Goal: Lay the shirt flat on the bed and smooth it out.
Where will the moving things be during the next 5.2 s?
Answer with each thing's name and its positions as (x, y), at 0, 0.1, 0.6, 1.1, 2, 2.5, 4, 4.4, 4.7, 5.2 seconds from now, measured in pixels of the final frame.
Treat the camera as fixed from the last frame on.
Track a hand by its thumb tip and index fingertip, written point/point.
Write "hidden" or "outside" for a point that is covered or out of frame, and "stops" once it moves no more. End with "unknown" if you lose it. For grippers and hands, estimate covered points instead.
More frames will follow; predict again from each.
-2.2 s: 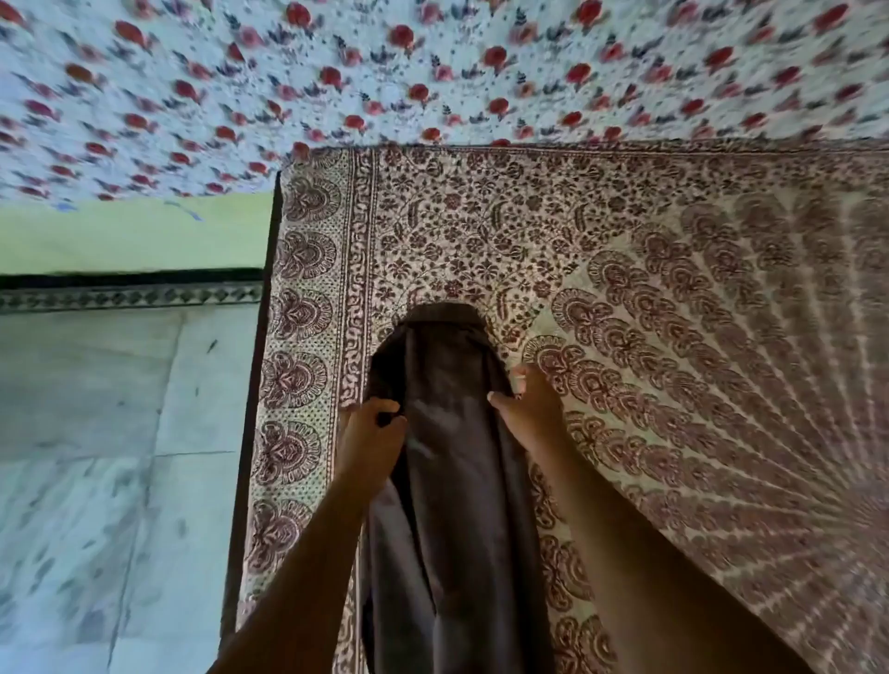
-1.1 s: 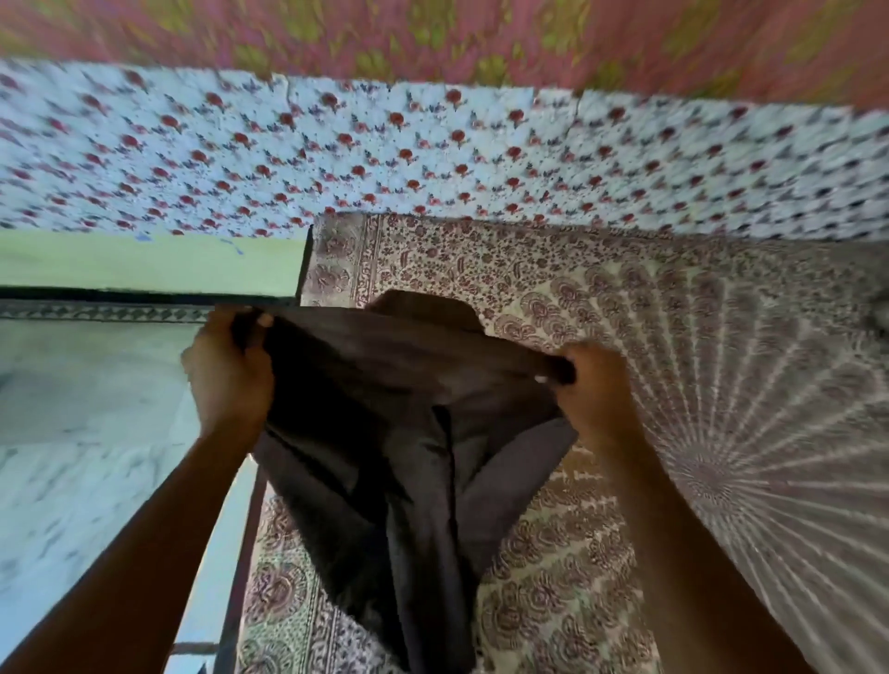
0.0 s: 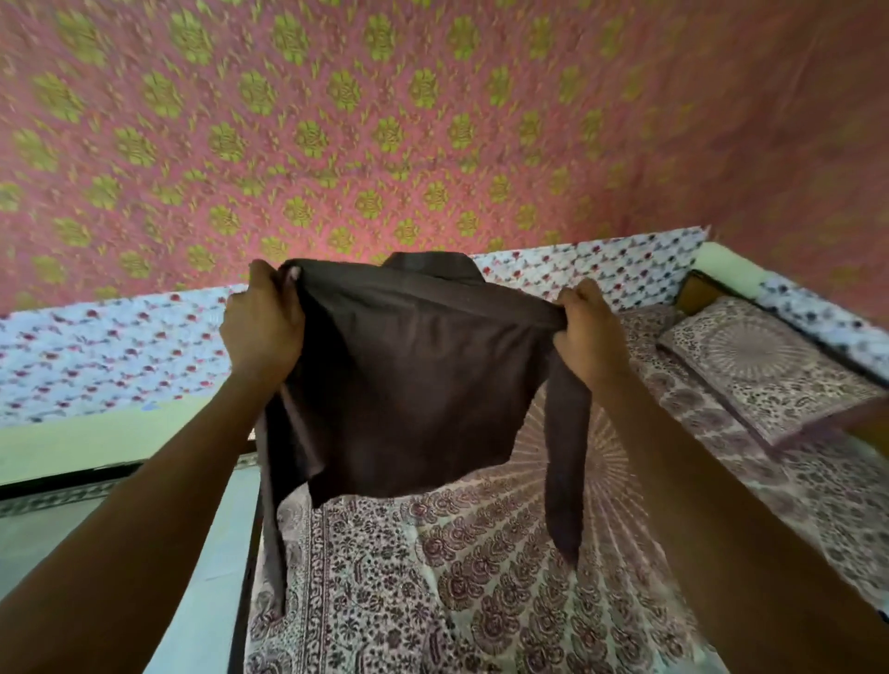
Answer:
dark brown long-sleeved shirt: (417, 382) (449, 396) (596, 450) (582, 440) (510, 427) (512, 438) (525, 449) (536, 430) (548, 412) (559, 391)
left hand: (287, 271)/(264, 288) (320, 280)/(294, 297) (468, 331)/(441, 341) (471, 366)/(475, 353) (458, 391)/(442, 369) (502, 466)/(482, 450) (597, 488)/(577, 459) (608, 447)/(586, 421) (606, 405)/(588, 388) (617, 385)/(598, 372)
right hand: (571, 330)/(566, 314) (605, 338)/(596, 319) (756, 361)/(749, 336) (659, 349)/(651, 330) (543, 354)/(539, 351) (544, 443)/(549, 429) (635, 476)/(642, 465) (666, 429)/(668, 424) (675, 368)/(680, 366) (650, 364)/(654, 353)

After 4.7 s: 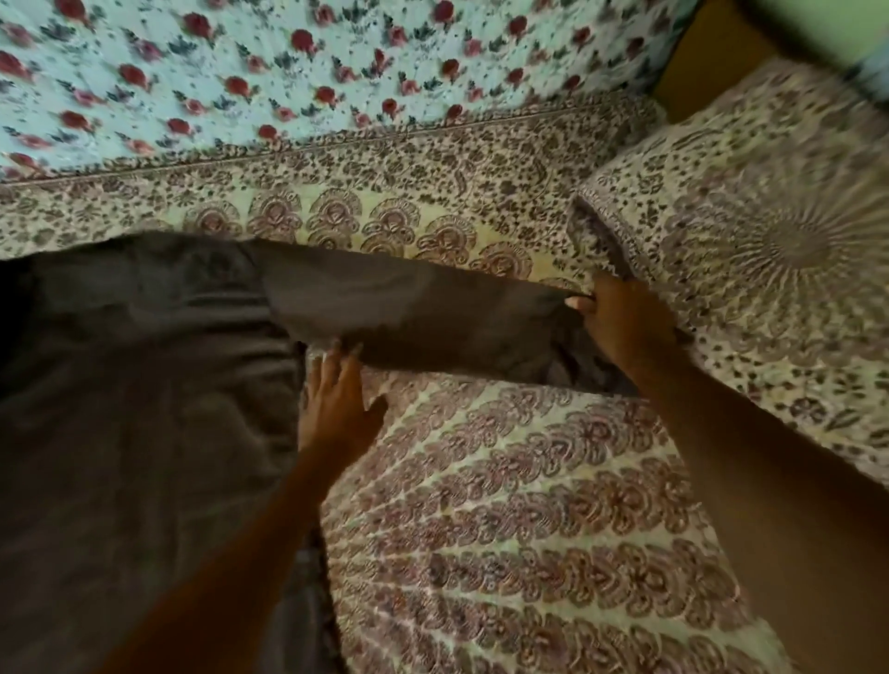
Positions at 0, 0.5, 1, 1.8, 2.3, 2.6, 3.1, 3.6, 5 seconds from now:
dark brown long-sleeved shirt: (139, 472) (240, 371) (241, 365) (263, 350) (259, 340) (279, 337) (177, 389) (127, 436) (93, 564)
left hand: (386, 395)/(352, 343) (438, 328)/(403, 289) (430, 334)/(401, 294) (457, 329)/(431, 288) (449, 323)/(416, 276) (453, 323)/(417, 275) (342, 319)/(352, 301) (298, 366)/(269, 330) (234, 557)/(220, 520)
right hand: (581, 299)/(599, 291) (537, 268)/(555, 237) (597, 290)/(650, 304) (612, 323)/(628, 304) (520, 328)/(533, 290) (532, 333)/(550, 293) (416, 308)/(422, 277) (303, 326)/(302, 296) (294, 543)/(280, 486)

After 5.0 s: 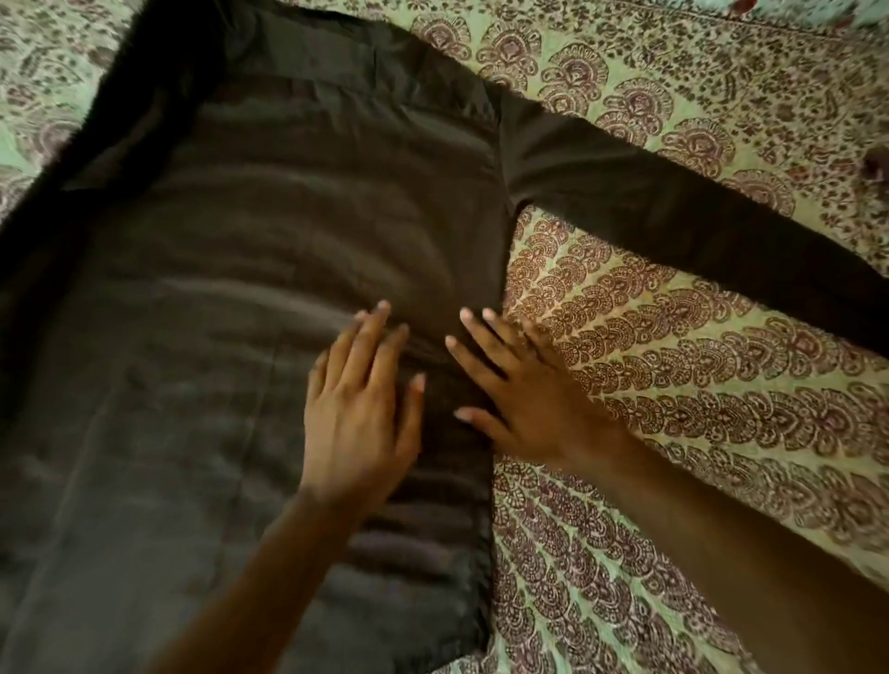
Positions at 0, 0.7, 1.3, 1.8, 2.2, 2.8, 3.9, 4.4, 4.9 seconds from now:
dark brown long-sleeved shirt: (271, 327) (246, 376) (220, 398) (191, 402) (170, 395) (159, 403) (141, 402) (207, 348) (204, 337)
left hand: (412, 383)/(400, 340) (368, 477)/(341, 407) (282, 531)/(279, 466) outside/(199, 660) (142, 592)/(158, 493) (134, 620)/(147, 513) outside outside outside/(3, 317)
right hand: (462, 399)/(459, 335) (442, 593)/(428, 505) (362, 597)/(381, 503) (275, 448)/(333, 372) outside (280, 668)/(382, 629) outside outside/(43, 452) (21, 467)/(96, 389)

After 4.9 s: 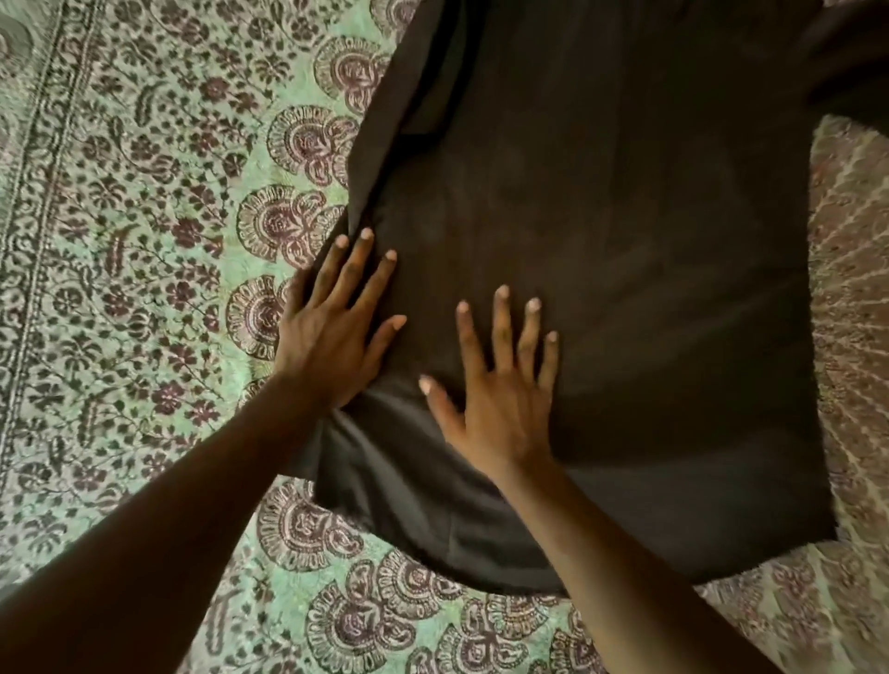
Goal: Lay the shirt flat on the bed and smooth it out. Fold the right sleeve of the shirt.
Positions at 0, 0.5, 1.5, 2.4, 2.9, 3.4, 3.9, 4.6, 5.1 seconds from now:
dark brown long-sleeved shirt: (590, 257) (570, 269) (579, 207) (551, 250) (528, 232) (389, 186) (244, 124) (225, 158) (420, 187)
left hand: (396, 314)/(383, 252) (384, 289)/(392, 229) (366, 108)/(352, 76) (277, 245)/(268, 223) (88, 187)/(136, 182) (41, 202)/(90, 200) outside outside (116, 192)/(114, 149)
right hand: (433, 377)/(469, 311) (421, 324)/(462, 268) (447, 163)/(488, 126) (368, 244)/(380, 218) (272, 196)/(297, 223) (72, 164)/(98, 179) (67, 170)/(67, 152) (59, 215)/(91, 182) (246, 170)/(293, 144)

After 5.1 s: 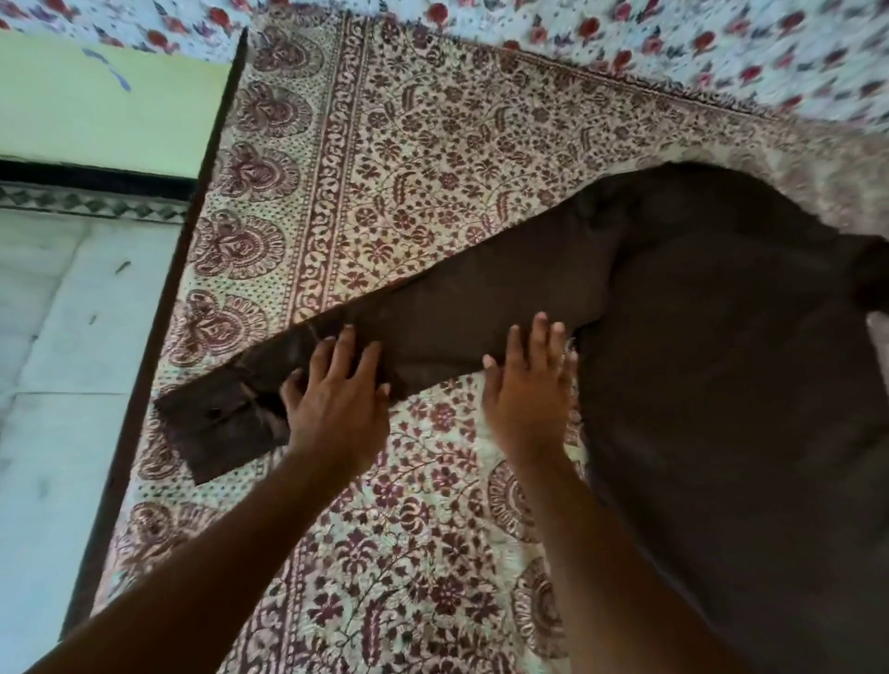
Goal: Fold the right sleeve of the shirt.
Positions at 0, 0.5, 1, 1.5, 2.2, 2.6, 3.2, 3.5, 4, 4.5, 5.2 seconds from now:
dark brown long-sleeved shirt: (743, 417) (770, 405) (753, 397) (656, 346) (606, 328) (682, 317) (753, 370) (752, 385) (763, 414) (765, 440) (792, 502)
left hand: (386, 386)/(374, 343) (539, 334)/(525, 277) (396, 314)/(381, 282) (228, 299)/(207, 272) (311, 293)/(304, 246) (361, 271)/(354, 230) (566, 278)/(565, 241) (556, 279)/(557, 243) (620, 445)/(633, 396) (678, 569)/(689, 496) outside/(682, 648)
right hand: (494, 361)/(518, 334) (579, 355)/(618, 321) (540, 348)/(555, 312) (389, 345)/(399, 322) (398, 288)/(416, 262) (418, 272)/(427, 243) (601, 301)/(622, 282) (617, 345)/(651, 317) (694, 422)/(731, 398) (742, 524)/(775, 492) (765, 659)/(804, 617)

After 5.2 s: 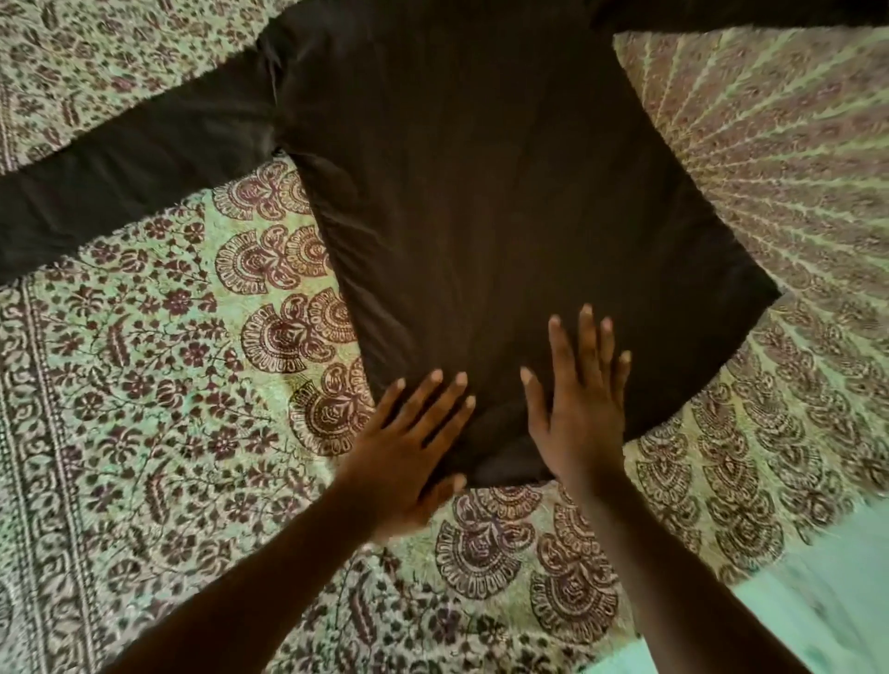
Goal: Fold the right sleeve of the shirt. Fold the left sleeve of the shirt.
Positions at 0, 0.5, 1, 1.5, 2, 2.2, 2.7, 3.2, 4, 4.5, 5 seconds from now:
dark brown long-sleeved shirt: (500, 222) (515, 225) (516, 221) (539, 226) (522, 228) (522, 227) (536, 243) (530, 234) (465, 194) (167, 161) (176, 137)
left hand: (462, 468)/(463, 396) (490, 380)/(466, 321) (518, 379)/(474, 315) (531, 455)/(502, 411) (481, 457)/(427, 407) (538, 434)/(502, 374) (488, 448)/(447, 395) (491, 441)/(457, 382) (203, 410)/(193, 385) outside outside
right hand: (530, 371)/(558, 322) (568, 448)/(587, 386) (630, 360)/(660, 315) (556, 443)/(552, 381) (671, 331)/(703, 293) (606, 373)/(624, 314) (582, 436)/(599, 373) (547, 462)/(554, 402) (307, 399)/(311, 368) outside outside

